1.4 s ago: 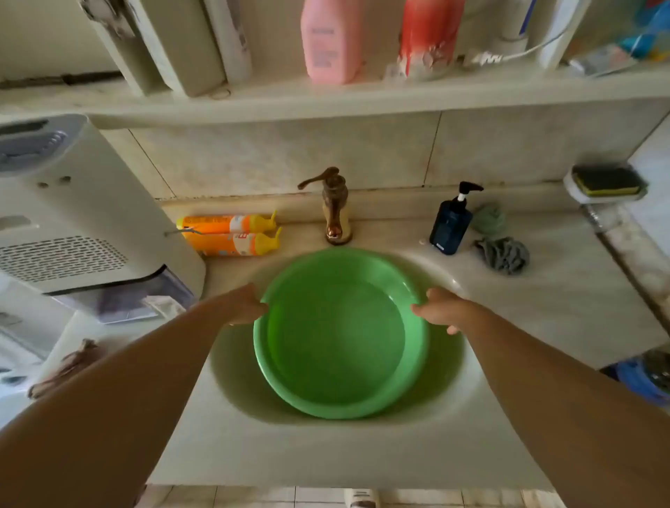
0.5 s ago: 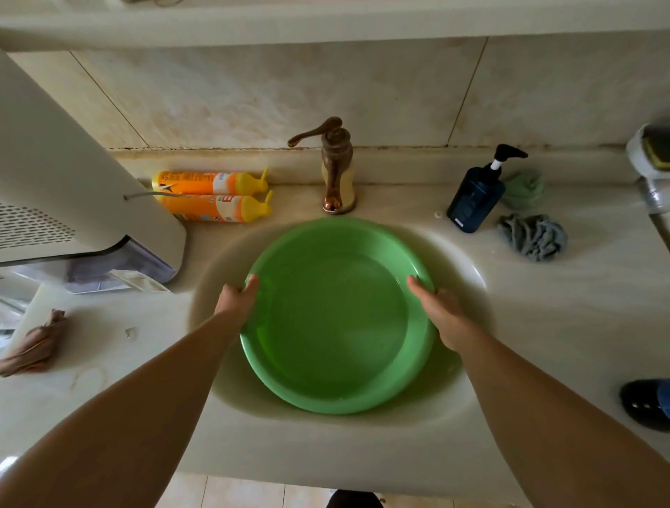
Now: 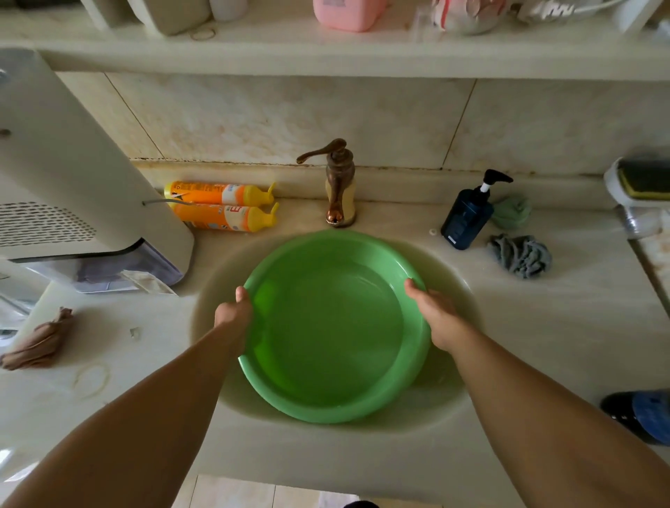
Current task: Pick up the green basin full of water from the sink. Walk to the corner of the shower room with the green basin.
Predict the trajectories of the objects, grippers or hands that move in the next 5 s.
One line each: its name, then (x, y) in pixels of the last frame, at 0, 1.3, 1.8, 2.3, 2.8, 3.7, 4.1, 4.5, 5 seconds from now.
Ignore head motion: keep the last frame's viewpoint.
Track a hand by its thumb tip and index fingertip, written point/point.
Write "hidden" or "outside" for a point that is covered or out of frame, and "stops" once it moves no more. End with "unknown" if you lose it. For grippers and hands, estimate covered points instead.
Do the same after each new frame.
green plastic basin: (334, 327) (189, 413) (184, 419) (187, 418) (137, 455) outside outside hidden hidden
left hand: (238, 288)/(241, 314) (37, 400)/(69, 415) (38, 397)/(74, 417) (32, 402)/(71, 435) outside/(28, 458) outside unknown
right hand: (407, 279)/(417, 293) (265, 328)/(294, 335) (269, 335)/(280, 344) (274, 332)/(280, 354) (223, 339)/(230, 353) outside outside unknown

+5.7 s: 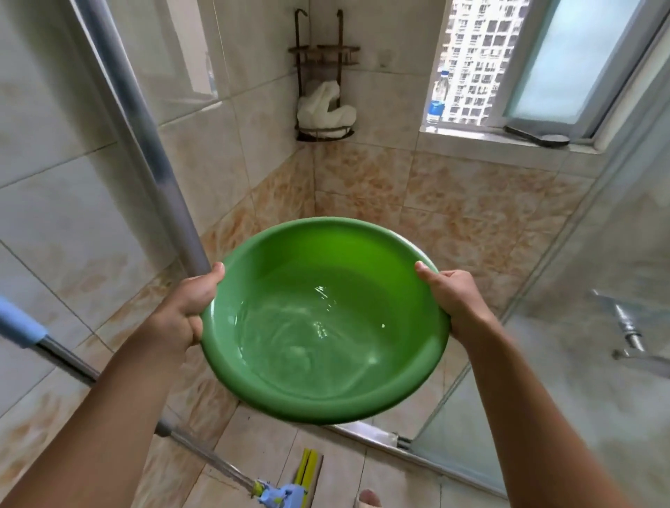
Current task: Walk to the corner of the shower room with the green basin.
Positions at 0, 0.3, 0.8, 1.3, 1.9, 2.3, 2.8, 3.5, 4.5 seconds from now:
green plastic basin: (325, 320) (350, 279) (365, 242) (360, 199) (372, 167) (395, 166) (454, 169) (529, 187) (562, 224)
left hand: (225, 264)/(238, 284) (264, 230)/(270, 251) (297, 199)/(309, 217) (311, 161)/(316, 175) (329, 136)/(335, 149) (355, 135)/(360, 148) (418, 137)/(422, 149) (516, 149)/(511, 162) (561, 189)/(552, 201)
right hand: (416, 263)/(413, 284) (432, 229)/(428, 245) (436, 203)/(433, 219) (418, 172)/(413, 186) (425, 143)/(422, 158) (448, 143)/(444, 159) (510, 151)/(505, 162) (598, 186)/(590, 200) (620, 238)/(614, 248)

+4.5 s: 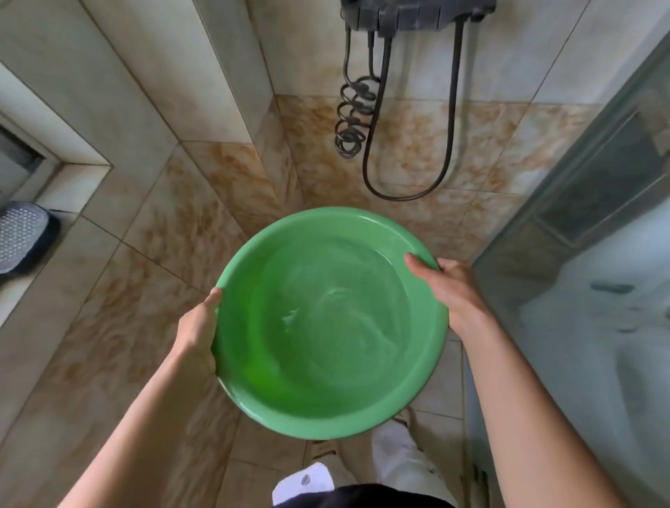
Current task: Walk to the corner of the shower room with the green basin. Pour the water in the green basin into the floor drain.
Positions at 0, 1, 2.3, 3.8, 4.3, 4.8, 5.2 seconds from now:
green plastic basin: (331, 323) (356, 343) (365, 342) (388, 364) (386, 363) stops
left hand: (222, 288)/(237, 303) (292, 338)/(299, 348) (321, 336)/(325, 344) unknown
right hand: (400, 261)/(404, 270) (398, 313)/(402, 322) (394, 320)/(406, 324) (411, 347)/(420, 350) (411, 346)/(420, 348) (409, 342)/(419, 344) (404, 338)/(415, 341)

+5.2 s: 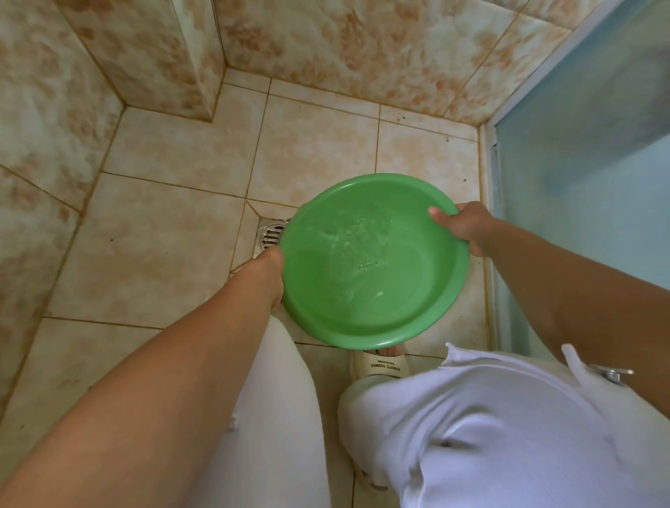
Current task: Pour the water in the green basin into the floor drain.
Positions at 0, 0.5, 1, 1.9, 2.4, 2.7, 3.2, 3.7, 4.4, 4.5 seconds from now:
green plastic basin: (374, 262) (374, 263) (373, 260) (367, 252) (361, 250) (355, 242) (348, 232) (345, 222) (339, 208) (336, 207)
left hand: (278, 254)/(300, 270) (277, 256)/(301, 267) (280, 255)/(304, 270) (280, 257)/(300, 269) (279, 258)/(294, 274) (291, 259)/(299, 276) (308, 292)/(313, 291) (319, 287)/(317, 292) (321, 282)/(323, 290) (322, 282)/(326, 291)
right hand: (426, 210)/(439, 221) (427, 214)/(441, 225) (424, 206)/(439, 217) (418, 192)/(432, 203) (414, 205)/(425, 211) (413, 228)/(425, 221) (412, 207)/(411, 209) (401, 194)/(402, 199) (363, 158)/(368, 170) (343, 154)/(356, 167)

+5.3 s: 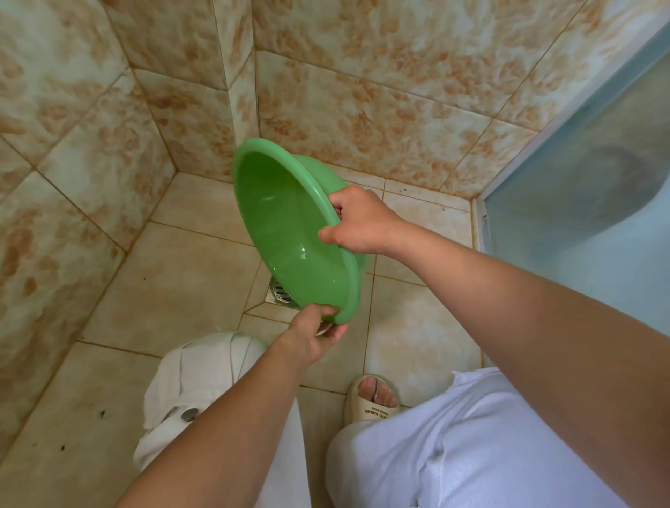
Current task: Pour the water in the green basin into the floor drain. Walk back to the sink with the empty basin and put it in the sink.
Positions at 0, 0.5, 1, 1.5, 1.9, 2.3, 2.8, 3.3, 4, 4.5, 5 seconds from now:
green plastic basin: (301, 229) (303, 217) (306, 211) (351, 245) (326, 276) (277, 208) hidden hidden hidden hidden hidden
left hand: (343, 314)/(336, 305) (343, 305)/(337, 299) (328, 303)/(324, 300) (279, 275)/(246, 251) (265, 255)/(242, 221) (227, 229)/(208, 173) unknown
right hand: (324, 237)/(330, 232) (326, 222)/(324, 222) (350, 200)/(337, 193) (352, 206)/(367, 199) (323, 228)/(344, 202) (302, 211)/(350, 191) unknown

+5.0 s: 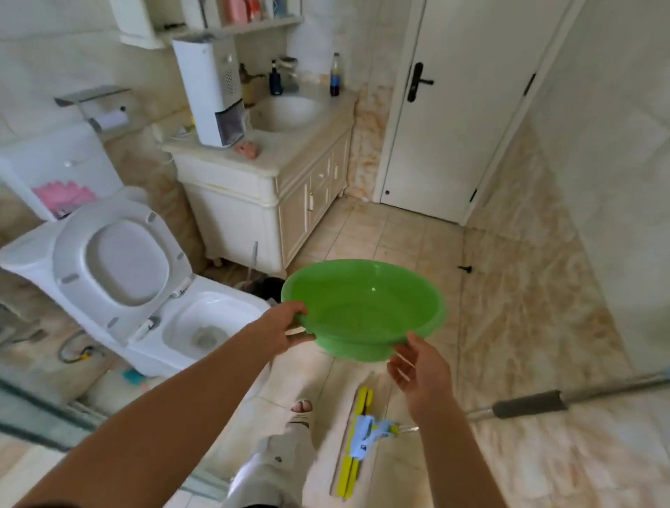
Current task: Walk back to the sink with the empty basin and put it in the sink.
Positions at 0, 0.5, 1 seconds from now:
green plastic basin: (363, 309) (322, 208) (328, 179)
left hand: (309, 314)/(306, 311) (277, 226)/(277, 227) (285, 193)/(288, 189)
right hand: (402, 334)/(399, 337) (354, 232)/(351, 237) (370, 192)/(371, 198)

